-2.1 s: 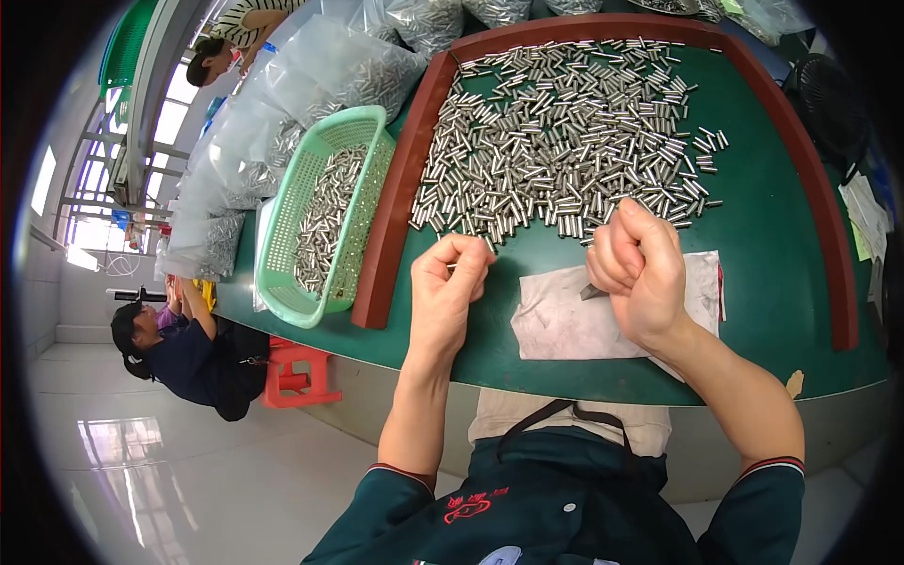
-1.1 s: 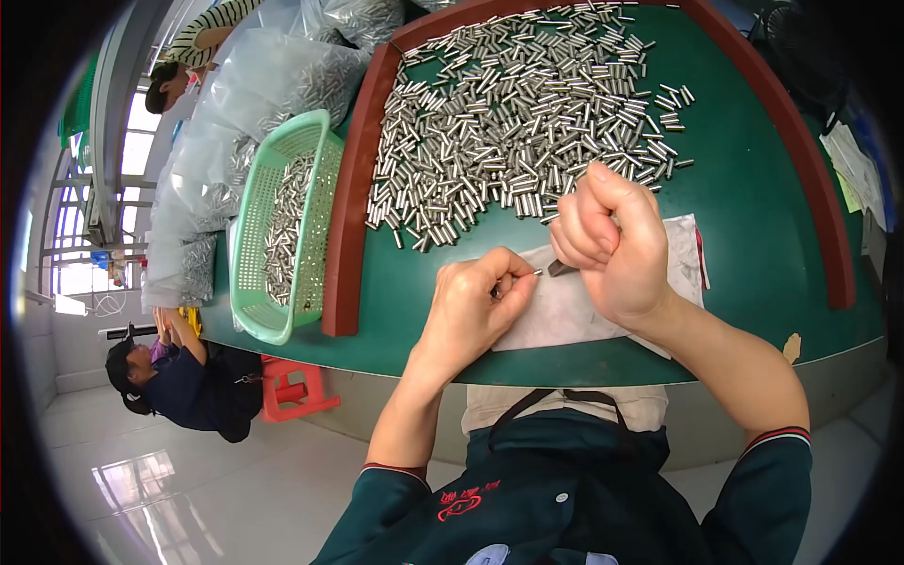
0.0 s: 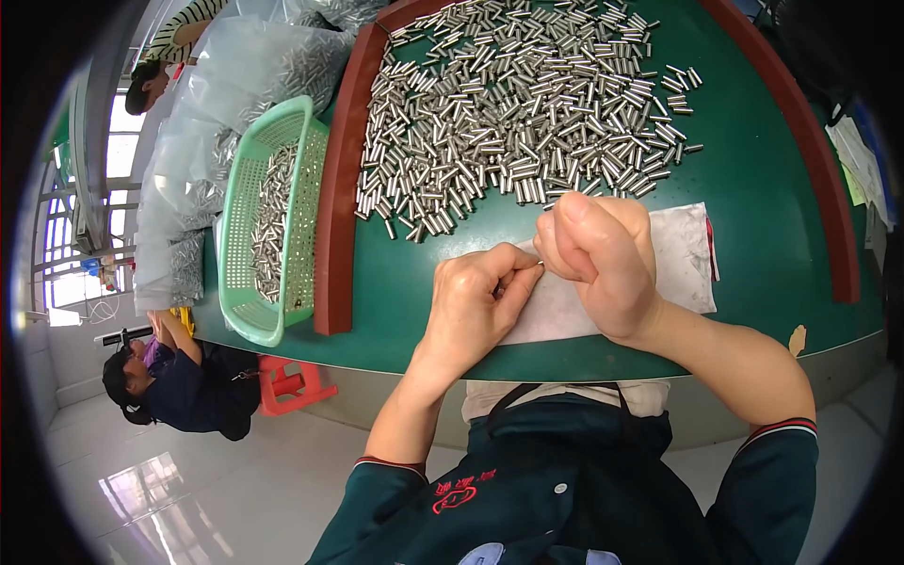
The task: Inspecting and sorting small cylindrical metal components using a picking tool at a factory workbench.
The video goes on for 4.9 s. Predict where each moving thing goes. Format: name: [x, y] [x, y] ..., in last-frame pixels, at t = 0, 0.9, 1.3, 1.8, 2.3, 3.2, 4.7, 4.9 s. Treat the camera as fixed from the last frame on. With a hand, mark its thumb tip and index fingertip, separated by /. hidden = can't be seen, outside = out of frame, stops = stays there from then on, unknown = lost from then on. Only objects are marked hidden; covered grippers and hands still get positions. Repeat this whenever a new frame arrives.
small steel pin: hidden hidden hidden [477, 208] [528, 256] [543, 265] [463, 246] hidden
handful of steel pins: hidden [435, 277] [447, 279] [462, 282] [476, 285] hidden [450, 280] hidden
left hand: [529, 272]/[521, 272] [406, 219]/[438, 236] [473, 219]/[453, 220] [468, 224]/[457, 227] [512, 265]/[507, 258] [525, 276]/[519, 271] [439, 243]/[469, 225] [321, 249]/[343, 224]

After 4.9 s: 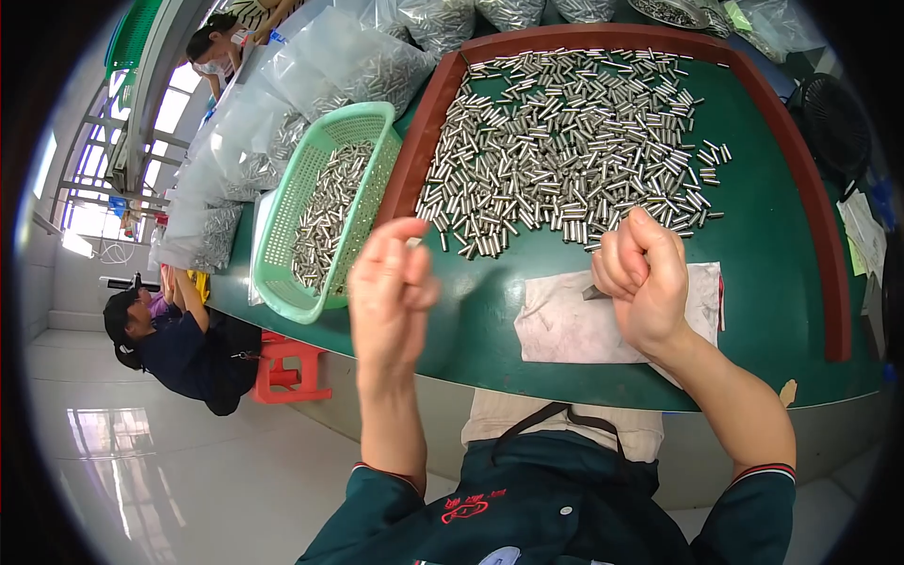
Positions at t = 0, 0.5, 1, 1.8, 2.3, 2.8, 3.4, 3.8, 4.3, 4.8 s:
small steel pin: hidden hidden hidden [533, 281] [576, 301] [575, 300] [573, 299] [459, 280] hidden hidden
small steel pin: hidden hidden hidden hidden hidden hidden hidden hidden [461, 249] [571, 298]
left hand: [385, 244]/[408, 226] [346, 217]/[333, 209] [465, 263]/[454, 260] [521, 290]/[520, 285] [559, 309]/[562, 302] unknown

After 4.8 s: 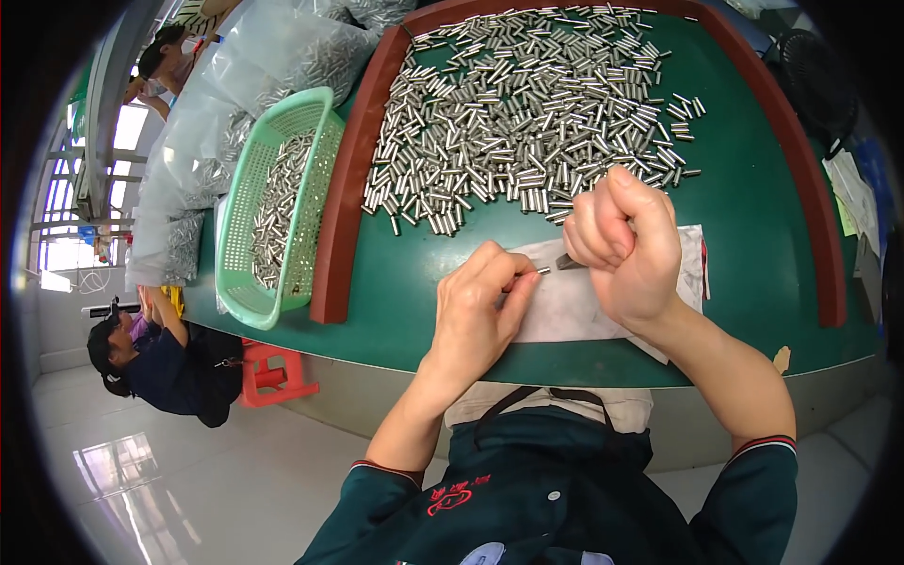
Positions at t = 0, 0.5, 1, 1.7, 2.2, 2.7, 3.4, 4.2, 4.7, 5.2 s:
left hand: [527, 278]/[523, 274] [529, 279]/[523, 276] [529, 279]/[525, 275] [402, 249]/[406, 247] [428, 238]/[420, 234] [570, 9]/[557, 14] outside [274, 192]/[268, 193] [464, 121]/[451, 114] [468, 122]/[463, 117]

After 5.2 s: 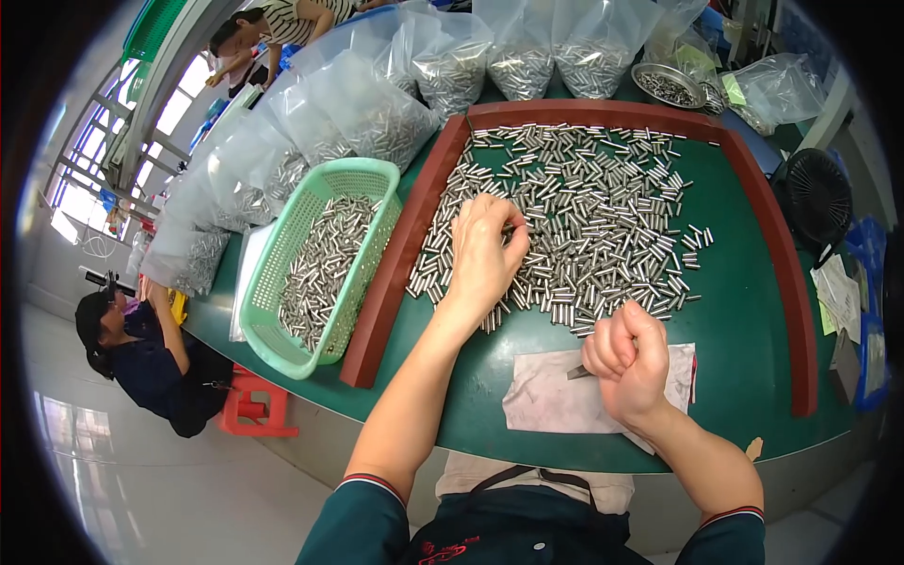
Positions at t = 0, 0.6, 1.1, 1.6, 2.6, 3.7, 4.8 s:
small steel pin: hidden hidden hidden hidden hidden [542, 249] [562, 358]
left hand: [513, 232]/[511, 228] [519, 233]/[518, 224] [519, 233]/[533, 228] [515, 229]/[531, 233] [535, 232]/[525, 231] [538, 258]/[541, 251] [550, 361]/[549, 356]

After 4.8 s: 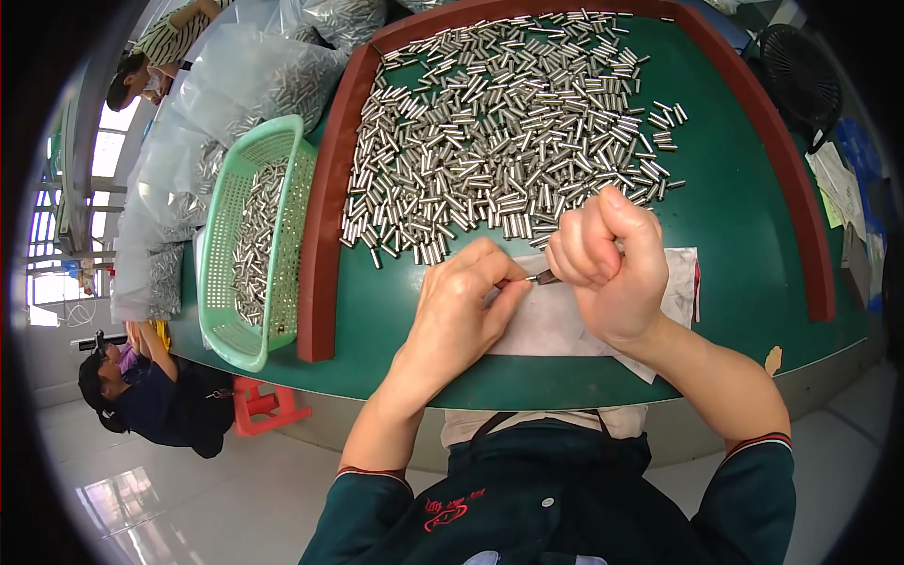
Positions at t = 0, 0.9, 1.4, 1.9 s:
small steel pin: [530, 280] [529, 277] [465, 232] hidden
left hand: [516, 285]/[512, 280] [514, 281]/[508, 281] [451, 226]/[472, 221] [458, 172]/[455, 189]

